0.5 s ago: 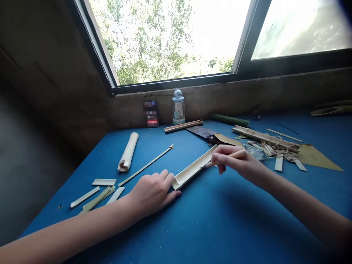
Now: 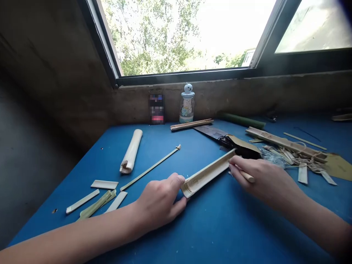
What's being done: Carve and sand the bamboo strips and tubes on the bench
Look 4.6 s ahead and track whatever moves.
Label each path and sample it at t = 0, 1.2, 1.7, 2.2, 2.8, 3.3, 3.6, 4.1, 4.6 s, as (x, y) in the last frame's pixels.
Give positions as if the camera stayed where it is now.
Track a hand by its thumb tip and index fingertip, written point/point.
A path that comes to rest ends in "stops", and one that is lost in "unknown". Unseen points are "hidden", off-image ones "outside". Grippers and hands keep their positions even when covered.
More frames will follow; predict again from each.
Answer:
wooden-handled carving knife: (242, 173) (241, 187) (243, 202) (243, 205) (243, 200) (251, 200) (252, 194) (255, 201) (246, 197)
pale split bamboo half-tube: (210, 174) (215, 173) (216, 174) stops
left hand: (182, 195)/(184, 187) (187, 197)/(189, 190) (189, 196)/(192, 191) (190, 196)/(191, 190) (191, 197)/(190, 192) (190, 196)/(190, 193) (187, 196)/(189, 194) (187, 200)/(190, 195) (186, 194)/(186, 195)
right hand: (229, 170)/(232, 177) (215, 189)/(223, 209) (214, 196)/(226, 219) (217, 198)/(226, 220) (218, 194)/(221, 214) (222, 195)/(228, 215) (222, 195)/(230, 216) (223, 197)/(231, 218) (220, 193)/(228, 213)

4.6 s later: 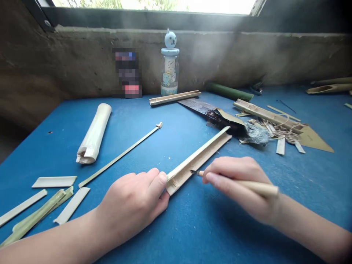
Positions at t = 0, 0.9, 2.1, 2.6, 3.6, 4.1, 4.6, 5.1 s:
wooden-handled carving knife: (235, 183) (233, 186) (218, 201) (233, 170) (224, 192) (226, 178) (232, 184) (231, 186)
pale split bamboo half-tube: (199, 160) (208, 163) (202, 161) (200, 163) (199, 163) (201, 166) (203, 171) (204, 173)
left hand: (164, 185)/(165, 184) (165, 189)/(161, 196) (178, 192)/(166, 182) (180, 196)/(167, 185) (169, 187)/(169, 183) (174, 190)/(173, 184) (173, 192)/(175, 186) (171, 193)/(173, 187)
right hand: (205, 181)/(213, 202) (207, 179)/(221, 200) (212, 186)/(209, 198) (216, 172)/(218, 186) (209, 187)/(209, 194) (203, 189)/(202, 188) (206, 192)/(206, 196) (205, 191)/(204, 194)

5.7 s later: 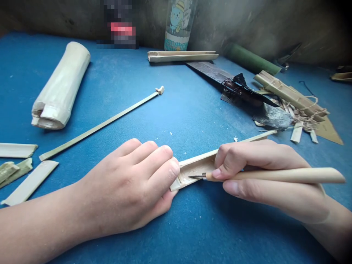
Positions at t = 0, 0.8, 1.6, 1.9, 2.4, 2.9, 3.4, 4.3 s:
wooden-handled carving knife: (267, 176) (258, 179) (260, 180) (261, 184) (261, 178) (263, 177) (266, 179) (266, 174)
right hand: (214, 181)/(222, 189) (211, 184)/(214, 185) (213, 187)/(220, 191) (213, 191)/(217, 192) (215, 190)/(219, 190) (214, 187)/(216, 187) (216, 189)/(215, 189) (216, 187)/(216, 186)

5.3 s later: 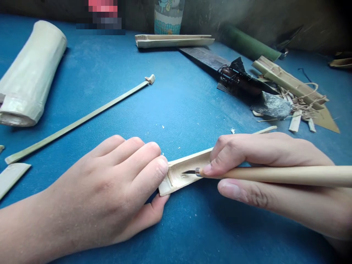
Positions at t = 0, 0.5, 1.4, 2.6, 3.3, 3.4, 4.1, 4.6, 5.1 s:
wooden-handled carving knife: (271, 175) (261, 182) (263, 183) (264, 173) (267, 177) (266, 179) (257, 168) (250, 148) (256, 157)
left hand: (162, 180)/(161, 173) (162, 178)/(161, 173) (162, 179)/(160, 178) (161, 179)/(158, 177) (164, 187)/(157, 175) (165, 185)/(157, 174) (168, 190)/(161, 179) (170, 190)/(165, 175) (171, 192)/(163, 177)
right hand: (208, 185)/(211, 187) (202, 183)/(201, 187) (200, 189)/(205, 195) (199, 184)/(206, 191) (202, 180)/(198, 186) (202, 180)/(198, 188) (197, 183)/(204, 189) (197, 168)/(200, 170) (199, 175)/(199, 182)

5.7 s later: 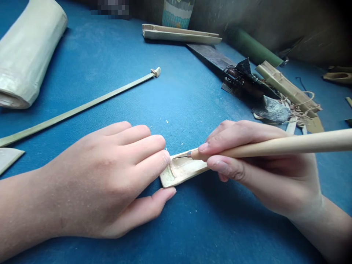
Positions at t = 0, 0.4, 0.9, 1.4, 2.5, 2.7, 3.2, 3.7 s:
wooden-handled carving knife: (264, 148) (269, 151) (264, 152) (260, 144) (245, 191) (259, 137) (263, 152) (256, 162)
pale split bamboo half-tube: (212, 156) (212, 156) (211, 153) (212, 154) (203, 148) (203, 149) (203, 150) (200, 151)
left hand: (170, 184)/(164, 168) (170, 184)/(162, 170) (166, 184)/(160, 171) (169, 181)/(159, 174) (163, 185)/(148, 183) (164, 185)/(150, 182) (172, 197)/(165, 184) (162, 187)/(145, 183)
right hand: (203, 166)/(205, 178) (203, 166)/(207, 180) (206, 161)/(210, 179) (206, 164)/(208, 174) (195, 182)/(193, 186) (205, 160)/(205, 164) (204, 162)/(209, 172) (201, 157)/(206, 170)

